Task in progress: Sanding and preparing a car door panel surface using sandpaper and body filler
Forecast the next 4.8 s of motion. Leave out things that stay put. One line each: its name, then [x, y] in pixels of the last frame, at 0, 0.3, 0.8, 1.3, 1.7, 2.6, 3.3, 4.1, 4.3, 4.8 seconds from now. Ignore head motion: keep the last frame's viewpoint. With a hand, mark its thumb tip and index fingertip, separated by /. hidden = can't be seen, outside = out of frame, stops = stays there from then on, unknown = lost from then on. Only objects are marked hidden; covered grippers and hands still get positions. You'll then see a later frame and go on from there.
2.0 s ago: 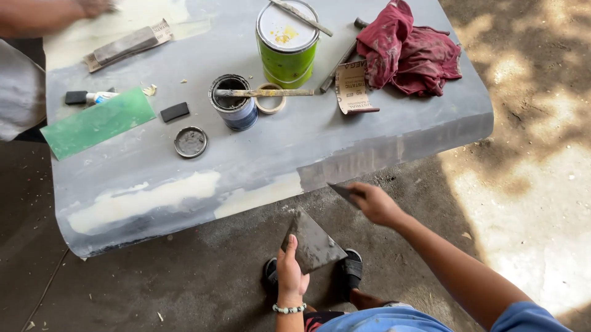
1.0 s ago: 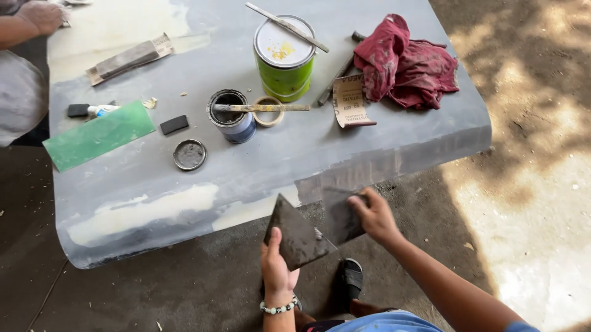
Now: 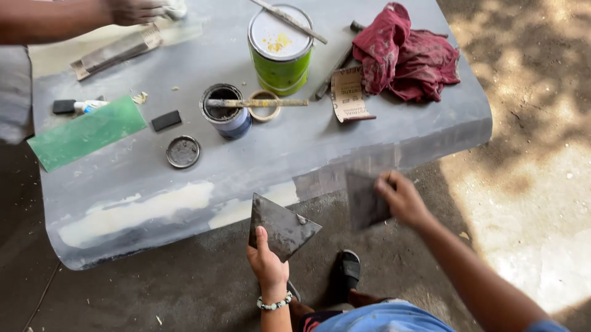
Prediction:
triangular filler mixing plate: [281, 228] [287, 237] [282, 241] [284, 239] [284, 241] [252, 248] [265, 255] [301, 262] [299, 262] [306, 273]
flat four-sided filler spreader: [368, 199] [374, 158] [368, 157] [336, 178] [321, 182] [306, 177] [305, 197] [304, 219] [302, 225] [315, 234]
left hand: [257, 230]/[266, 223] [264, 238]/[272, 231] [258, 242]/[267, 235] [260, 240]/[270, 231] [259, 241]/[269, 232] [229, 246]/[239, 236] [242, 254]/[253, 242] [275, 257]/[288, 260] [271, 255]/[288, 253] [277, 263]/[293, 257]
right hand: [379, 184]/[379, 189] [376, 154]/[382, 146] [369, 150]/[377, 137] [347, 166]/[351, 152] [332, 169]/[335, 156] [306, 187]/[297, 181] [314, 211]/[297, 214] [317, 219]/[308, 222] [333, 196]/[326, 191] [275, 242]/[274, 209]

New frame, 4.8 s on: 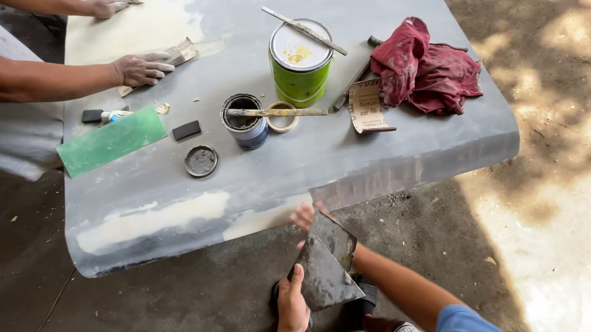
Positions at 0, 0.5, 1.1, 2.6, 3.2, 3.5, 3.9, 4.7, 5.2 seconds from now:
triangular filler mixing plate: [326, 277] [324, 275] [350, 296] [333, 258] [235, 215] [227, 169] [225, 144] [210, 161] [209, 167]
flat four-sided filler spreader: [334, 237] [334, 238] [369, 257] [414, 163] [350, 244] [320, 183] [305, 171] [278, 152] [273, 155]
left hand: [296, 266]/[312, 260] [292, 268]/[302, 261] [317, 293]/[333, 278] [292, 244]/[318, 228] [205, 215]/[220, 204] [214, 174]/[215, 167] [214, 151]/[228, 146] [205, 168]/[215, 164] [201, 174]/[215, 171]
right hand: [293, 245]/[292, 211] [329, 225]/[334, 213] [384, 248]/[354, 227] [406, 136]/[393, 152] [351, 223]/[351, 230] [322, 166]/[312, 160] [265, 160]/[252, 145] [274, 134]/[274, 129] [278, 140]/[279, 142]

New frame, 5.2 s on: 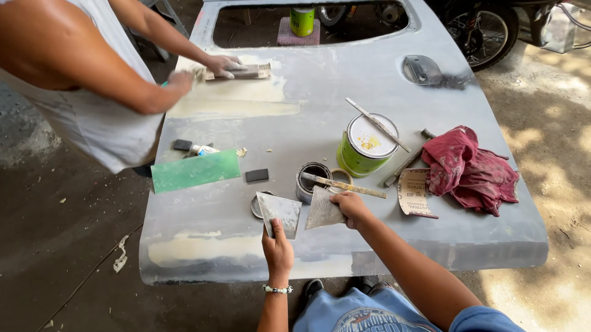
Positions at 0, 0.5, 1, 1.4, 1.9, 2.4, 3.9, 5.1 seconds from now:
triangular filler mixing plate: [280, 214] [276, 216] [274, 229] [278, 237] [347, 253] [359, 290] outside outside
flat four-sided filler spreader: [324, 208] [329, 210] [334, 212] [336, 231] [365, 265] [375, 312] hidden outside
left hand: [276, 220]/[282, 217] [270, 223]/[278, 221] [266, 234]/[278, 239] [273, 242]/[272, 226] [353, 262]/[347, 235] [358, 306]/[358, 274] outside/[285, 329] outside/[356, 322]
right hand: [332, 196]/[331, 198] [334, 196]/[331, 199] [342, 198]/[340, 198] [338, 224]/[338, 215] [362, 285]/[350, 256] outside/[369, 307] outside outside

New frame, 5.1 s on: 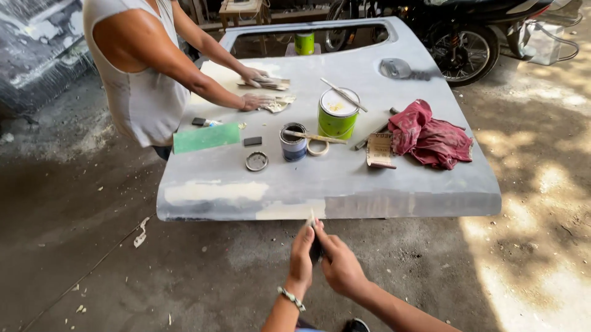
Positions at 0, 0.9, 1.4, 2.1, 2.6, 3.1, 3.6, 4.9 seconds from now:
triangular filler mixing plate: [311, 227] [341, 191] [350, 224] [363, 232] [358, 221] [340, 235] [329, 249] [342, 245]
flat four-sided filler spreader: [317, 245] [340, 218] [355, 202] [379, 217] [369, 239] [356, 264] [357, 237] [387, 203]
left hand: [308, 228]/[319, 221] [336, 193]/[347, 183] [353, 216]/[352, 188] [356, 233]/[372, 196] [345, 215]/[349, 195] [340, 215]/[352, 226] [339, 219]/[349, 227] [336, 202]/[333, 219]
right hand: [326, 262]/[315, 234] [354, 228]/[344, 195] [371, 220]/[363, 186] [396, 237]/[378, 197] [402, 233]/[395, 200] [367, 291]/[348, 271] [372, 268]/[348, 243] [389, 231]/[379, 205]

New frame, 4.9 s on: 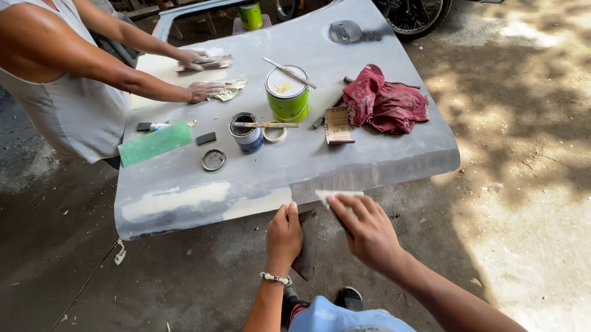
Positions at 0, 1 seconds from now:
triangular filler mixing plate: [306, 244] [323, 243]
flat four-sided filler spreader: [336, 199] [352, 261]
left hand: [292, 203]/[294, 219] [310, 202]/[315, 230]
right hand: [343, 227]/[328, 203] [346, 241]/[353, 235]

